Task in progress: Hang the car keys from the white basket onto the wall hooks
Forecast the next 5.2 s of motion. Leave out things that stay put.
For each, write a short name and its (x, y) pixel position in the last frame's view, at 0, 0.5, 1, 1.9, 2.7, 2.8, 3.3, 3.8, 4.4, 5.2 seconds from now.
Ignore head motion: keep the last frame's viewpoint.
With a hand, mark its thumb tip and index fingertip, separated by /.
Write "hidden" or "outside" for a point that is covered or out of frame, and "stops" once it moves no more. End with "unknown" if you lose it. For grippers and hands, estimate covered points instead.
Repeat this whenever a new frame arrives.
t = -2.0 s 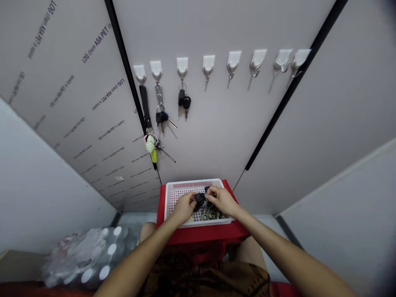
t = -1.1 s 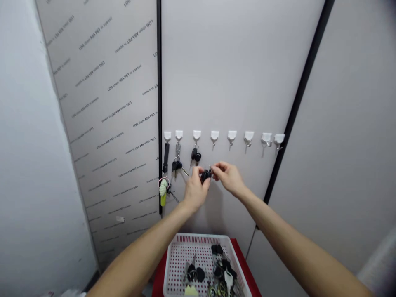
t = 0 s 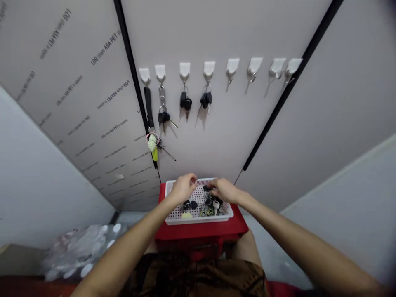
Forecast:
black keys with linked rings: (190, 205) (191, 203) (189, 200) (227, 91) (226, 99) stops
key bunch with brass ornament: (207, 210) (207, 210) (207, 210) (207, 210) (207, 210) (207, 210) (209, 208) (206, 202) (214, 170) (244, 103)
left hand: (196, 185)/(198, 181) (185, 202)/(188, 203) (184, 199)/(189, 200) (222, 96)/(225, 92) (205, 194)/(206, 185) (204, 206)/(207, 196) (203, 206)/(205, 207) (203, 191)/(203, 194) (216, 169)/(218, 167) (242, 112)/(245, 99)
right hand: (211, 190)/(207, 189) (198, 207)/(194, 200) (190, 206)/(188, 202) (235, 76)/(235, 80) (214, 190)/(210, 189) (214, 202)/(209, 197) (216, 208)/(211, 203) (207, 194)/(206, 196) (221, 155)/(220, 158) (257, 79)/(253, 78)

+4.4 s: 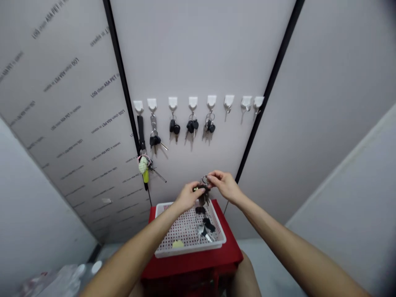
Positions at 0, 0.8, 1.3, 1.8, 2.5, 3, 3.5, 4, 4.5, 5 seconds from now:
key bunch with brass ornament: (203, 191) (224, 130) stops
black and silver key bunch: (207, 229) (207, 229) (208, 228) (194, 221) (194, 207) (210, 181) (239, 129) (244, 121) stops
left hand: (204, 190)/(207, 188) (222, 138)/(224, 127) (204, 233)/(205, 220) (187, 225)/(189, 217) (191, 211)/(193, 206) (212, 187)/(214, 180) (237, 138)/(235, 127) (245, 137)/(242, 124) (195, 207)/(197, 202) (195, 220)/(195, 208)
right hand: (207, 176)/(207, 179) (232, 112)/(229, 111) (215, 225)/(209, 220) (201, 216)/(201, 217) (200, 207)/(198, 209) (211, 177)/(211, 180) (246, 119)/(247, 122) (249, 112)/(247, 113) (214, 197)/(209, 197) (200, 213)/(201, 214)

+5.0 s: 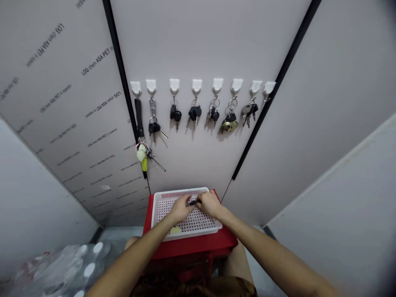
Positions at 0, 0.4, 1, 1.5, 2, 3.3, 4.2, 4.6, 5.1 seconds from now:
black keys with silver clip: (154, 125) (154, 125) (154, 125) (154, 125) (154, 125) (154, 125) (161, 124) (146, 86) (167, 121)
bunch of black-headed keys: (195, 113) (195, 113) (195, 113) (195, 113) (195, 113) (195, 113) (193, 111) (200, 85) (205, 106)
small black key set: (194, 202) (201, 191) (226, 163) (260, 132) (272, 106) (264, 108) stops
left hand: (193, 209)/(193, 197) (201, 196)/(202, 181) (233, 168)/(234, 169) (258, 131)/(257, 126) (272, 121)/(271, 107) (197, 129)/(173, 90) (160, 118)/(160, 117) (137, 73)/(143, 79) (171, 115)/(168, 110)
right hand: (198, 203)/(199, 203) (203, 189)/(197, 191) (232, 163)/(230, 168) (270, 126)/(269, 131) (277, 97)/(276, 100) (210, 120)/(227, 88) (189, 112)/(195, 104) (196, 90)/(201, 84) (201, 108)/(209, 102)

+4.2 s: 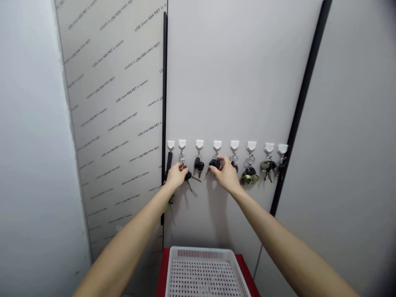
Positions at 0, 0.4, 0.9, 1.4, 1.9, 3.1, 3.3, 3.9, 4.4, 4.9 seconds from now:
key bunch with black strap and green charm: (168, 168) (168, 168) (168, 168) (168, 168) (168, 168) (168, 168) (168, 168) (167, 159) (188, 251) (189, 267)
black keys with silver clip: (186, 172) (181, 147) (193, 172) (196, 145) (196, 281) (191, 284) (194, 282) stops
pair of black keys on ring: (199, 165) (199, 165) (199, 165) (191, 130) (203, 270) outside stops
bunch of black-headed keys: (215, 164) (222, 148) (227, 165) (232, 163) (238, 155) (217, 259) (210, 271) stops
black keys with linked rings: (234, 165) hidden hidden hidden (244, 162) (233, 262) (236, 271) (236, 271) hidden hidden
key bunch with brass ornament: (249, 175) (249, 175) (249, 175) (249, 175) (249, 175) (249, 175) (249, 175) (256, 157) (225, 291) (226, 294)
left hand: (187, 169)/(186, 167) (177, 141)/(180, 143) (197, 168)/(193, 163) (199, 140)/(199, 142) (195, 279)/(201, 283) (213, 285)/(216, 269) (185, 193)/(181, 184) (168, 129)/(171, 133) (189, 215)/(189, 223) (194, 247)/(193, 256)
right hand: (212, 166)/(217, 159) (218, 153)/(222, 147) (223, 167)/(229, 161) (229, 159)/(233, 163) (234, 155)/(238, 155) (218, 239)/(222, 241) (241, 205)/(240, 198) (254, 149)/(252, 152) (233, 277)/(228, 278) (271, 169)/(290, 158)

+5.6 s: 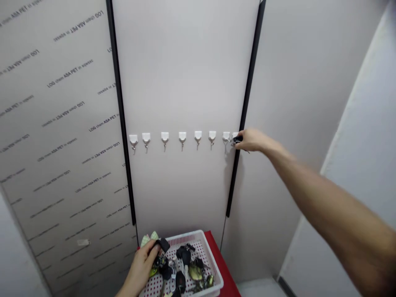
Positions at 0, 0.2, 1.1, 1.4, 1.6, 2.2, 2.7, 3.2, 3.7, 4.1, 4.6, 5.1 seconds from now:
key bunch with black strap and green charm: (155, 254) (155, 255) (157, 251) (152, 253) (152, 258) (145, 262) (145, 262) (145, 262) (157, 257) (152, 250) (139, 220) (134, 189)
black and silver key bunch: (236, 140) (236, 139) (235, 136) (208, 163) (192, 230) (193, 263) stops
small black key set: (239, 139) (239, 138) (238, 137) (210, 158) (194, 225) hidden hidden hidden hidden hidden hidden hidden
left hand: (161, 247)/(162, 254) (163, 247)/(162, 255) (163, 246)/(163, 255) (157, 242)/(161, 243) (156, 243)/(161, 242) (161, 173)/(167, 191) (165, 167)/(172, 190) (168, 224)/(165, 231) (162, 249)/(163, 251) (160, 224)/(162, 225) (145, 190)/(148, 192) (131, 167)/(135, 170)

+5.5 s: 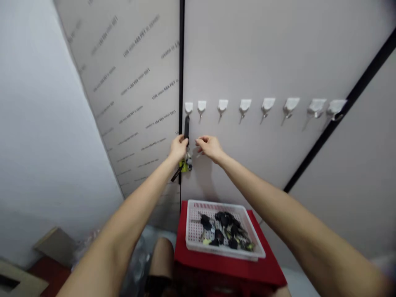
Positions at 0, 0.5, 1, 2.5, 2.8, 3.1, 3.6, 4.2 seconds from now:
black keys with silver clip: (206, 223) (206, 223) (211, 226) (203, 140) (201, 136) (200, 134) (200, 139) (196, 137)
left hand: (186, 140)/(186, 136) (209, 221)/(213, 212) (209, 214)/(210, 219) (206, 127)/(208, 135) (202, 121)/(206, 128) (201, 120)/(204, 126) (201, 151)/(202, 143) (215, 221)/(218, 211)
right hand: (196, 142)/(195, 145) (222, 220)/(218, 218) (217, 234)/(211, 222) (204, 124)/(202, 129) (200, 118)/(199, 124) (201, 114)/(200, 120) (207, 134)/(206, 138) (226, 221)/(220, 210)

